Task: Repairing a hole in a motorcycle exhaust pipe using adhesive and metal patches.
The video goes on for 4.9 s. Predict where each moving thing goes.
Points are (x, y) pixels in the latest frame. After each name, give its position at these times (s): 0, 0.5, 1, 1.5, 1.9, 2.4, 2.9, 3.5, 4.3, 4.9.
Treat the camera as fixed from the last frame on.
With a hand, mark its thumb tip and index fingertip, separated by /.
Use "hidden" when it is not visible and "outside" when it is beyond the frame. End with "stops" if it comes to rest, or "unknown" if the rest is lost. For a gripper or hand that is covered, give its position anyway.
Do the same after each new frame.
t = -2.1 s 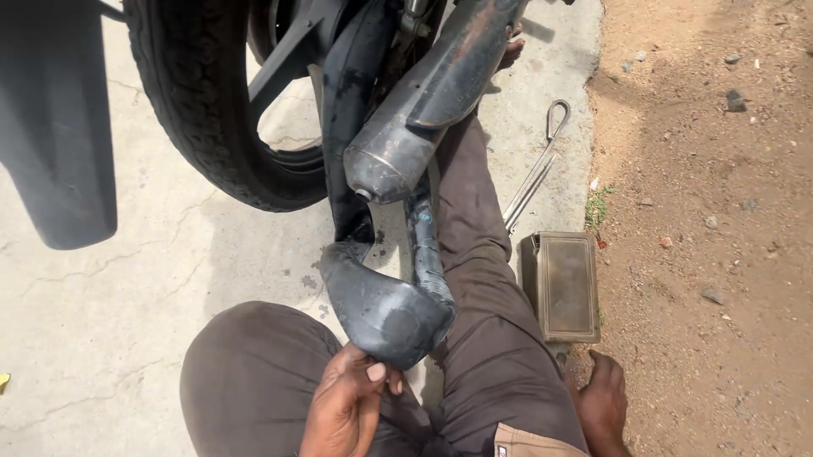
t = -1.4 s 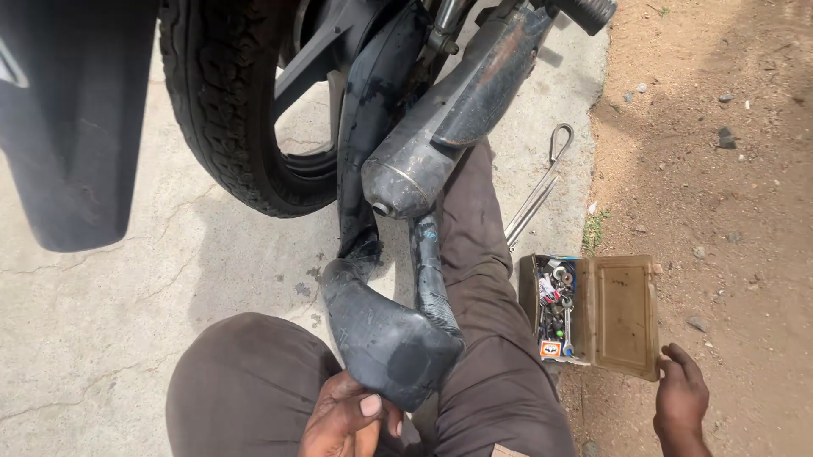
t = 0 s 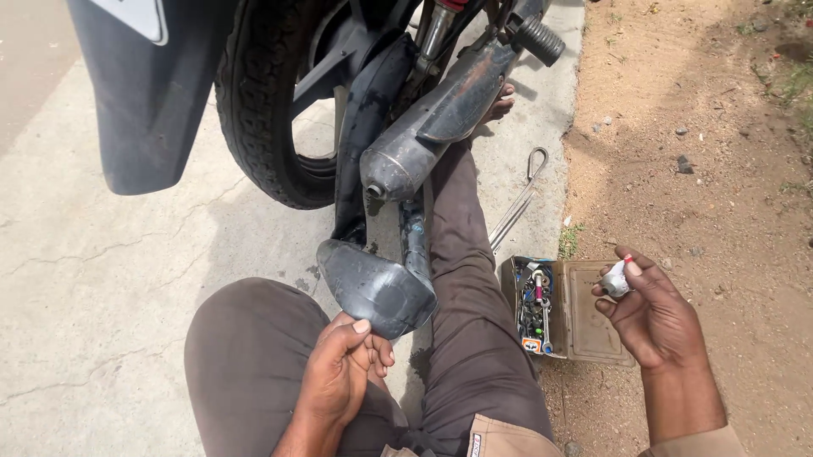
black rubber inner tube: (377, 287) (370, 291) (358, 282) (345, 277) stops
small white and red adhesive tube: (617, 277) (428, 340) (404, 336) (385, 335) (380, 338) (379, 340) (377, 340) (380, 344) (376, 344) (368, 350)
small black adhesive tube cap: (606, 291) (517, 310) (431, 329) (408, 329) (403, 336) (405, 334) (403, 335) (405, 341) (395, 339) (405, 337)
left hand: (352, 324)/(375, 325) (397, 346)/(392, 309) (379, 336)/(370, 298) (367, 335)/(364, 293) (361, 332)/(358, 291) (358, 333)/(357, 290) (360, 334)/(358, 293) (359, 339)/(356, 293) (360, 338)/(357, 293) (352, 339)/(359, 294)
right hand: (633, 271)/(622, 257) (421, 351)/(426, 328) (434, 323)/(447, 335) (408, 330)/(422, 330) (406, 346)/(398, 326) (408, 342)/(412, 315) (405, 352)/(399, 321) (418, 342)/(412, 333) (409, 342)/(404, 332) (417, 333)/(418, 329)

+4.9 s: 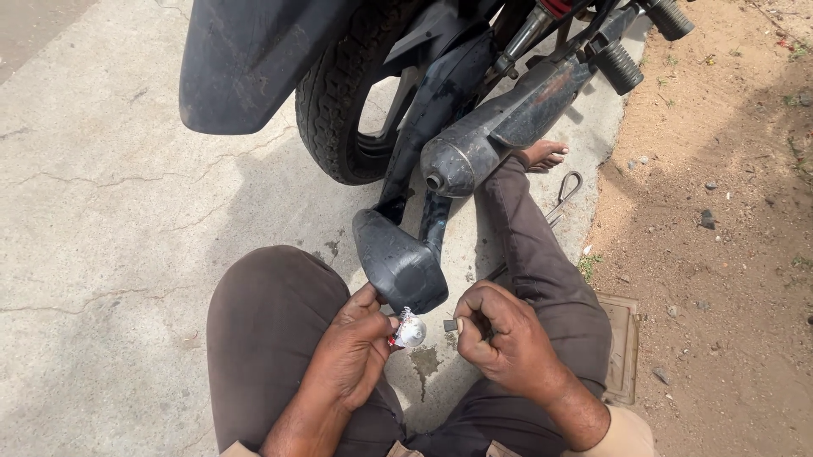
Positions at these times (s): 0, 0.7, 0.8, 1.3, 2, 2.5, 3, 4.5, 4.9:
small white and red adhesive tube: (408, 331) (391, 348) stops
small black adhesive tube cap: (450, 325) (419, 318) (419, 314) (423, 323) (418, 316) (418, 314) (419, 317) stops
left hand: (396, 317)/(403, 275) (398, 313)/(412, 303) (402, 310)/(413, 305) (408, 309)/(413, 305) (407, 308)/(408, 294) stops
right hand: (462, 324)/(465, 320) (430, 317)/(436, 315) (431, 315)/(436, 312) (429, 320)/(436, 319) (462, 331)/(461, 336) (423, 333)/(428, 313) (425, 323)/(428, 316) (427, 329)/(427, 312) (433, 324)/(439, 322)

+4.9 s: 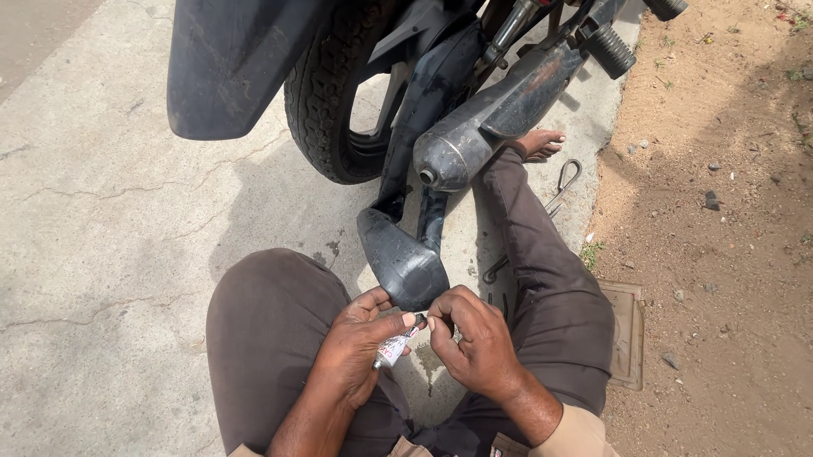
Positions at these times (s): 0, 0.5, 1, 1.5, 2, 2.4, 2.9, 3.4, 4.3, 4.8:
small white and red adhesive tube: (393, 349) (393, 347) (391, 359) (497, 290) (461, 267) (453, 267) (457, 265) (452, 274) (462, 259) (456, 258)
small black adhesive tube cap: (419, 320) (419, 316) (414, 322) (408, 329) (417, 332) stops
left hand: (409, 311)/(408, 293) (410, 312)/(408, 295) (407, 315)/(408, 295) (401, 320)/(405, 284) (408, 328)/(417, 287) stops
right hand: (432, 320)/(437, 318) (427, 336)/(425, 306) (403, 371)/(400, 349) (503, 296)/(491, 283) (469, 268)/(462, 264) (461, 268)/(460, 270) (462, 266)/(462, 264) (459, 274)/(462, 273) (468, 261)/(467, 260) (457, 259)/(458, 261)

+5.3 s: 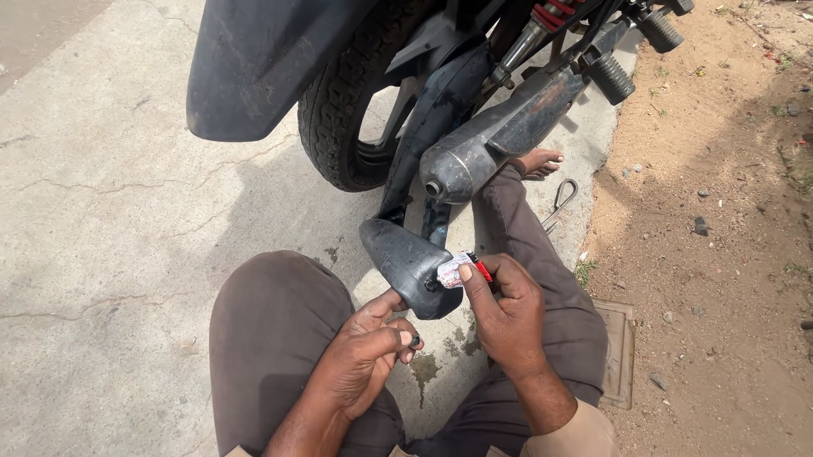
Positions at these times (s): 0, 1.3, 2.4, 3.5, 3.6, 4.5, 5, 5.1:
small white and red adhesive tube: (460, 269) (472, 317) (450, 322) (438, 322) (432, 327) (435, 321) (419, 332) (420, 334)
small black adhesive tube cap: (415, 340) (419, 337) (419, 326) (416, 320) (413, 318) (427, 303) (428, 309) (432, 311)
left hand: (406, 336)/(417, 298) (409, 332)/(409, 295) (415, 327)/(405, 290) (409, 317)/(395, 293) (406, 314)/(389, 290) (407, 319)/(390, 287) (409, 328)/(390, 285) (412, 329)/(393, 286)
right hand: (464, 270)/(466, 270) (496, 311)/(477, 316) (468, 319)/(445, 320) (449, 323)/(439, 325) (442, 328)/(434, 327) (442, 328)/(435, 311) (445, 324)/(440, 305) (447, 317)/(436, 297)

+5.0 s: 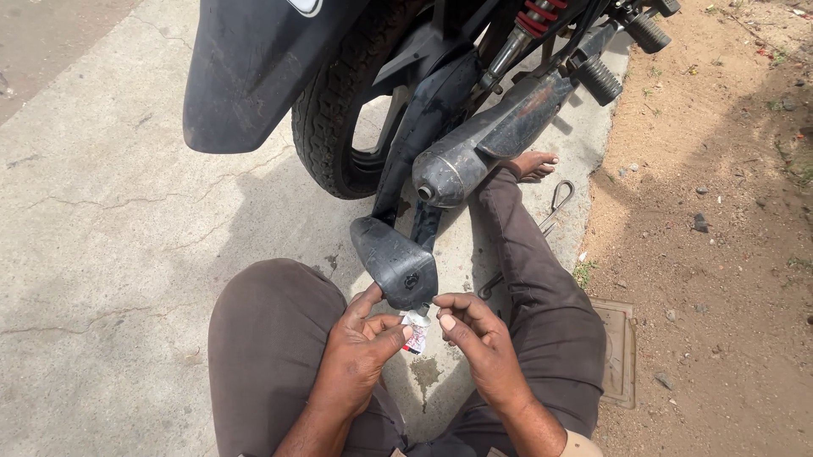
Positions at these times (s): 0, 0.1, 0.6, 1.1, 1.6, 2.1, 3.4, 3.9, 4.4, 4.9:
black rubber inner tube: (395, 261) (398, 264) (396, 265) (399, 264) (389, 279) (401, 279) (391, 283) stops
small white and red adhesive tube: (414, 334) (416, 337) (415, 334) (415, 334) (628, 286) hidden hidden hidden hidden hidden
left hand: (404, 330)/(385, 288) (407, 331)/(388, 289) (407, 331)/(387, 289) (410, 332)/(388, 291) (366, 303)/(369, 307) (365, 291)/(377, 302) (363, 294)/(394, 301) (359, 293)/(392, 301) stops
right hand: (440, 325)/(435, 307) (441, 318)/(430, 299) (433, 320)/(428, 307) (430, 319)/(428, 317) (634, 294)/(636, 294) (611, 332)/(594, 339) (402, 355)/(409, 307) (404, 356)/(408, 310) (406, 342)/(411, 303) (404, 345)/(407, 309)

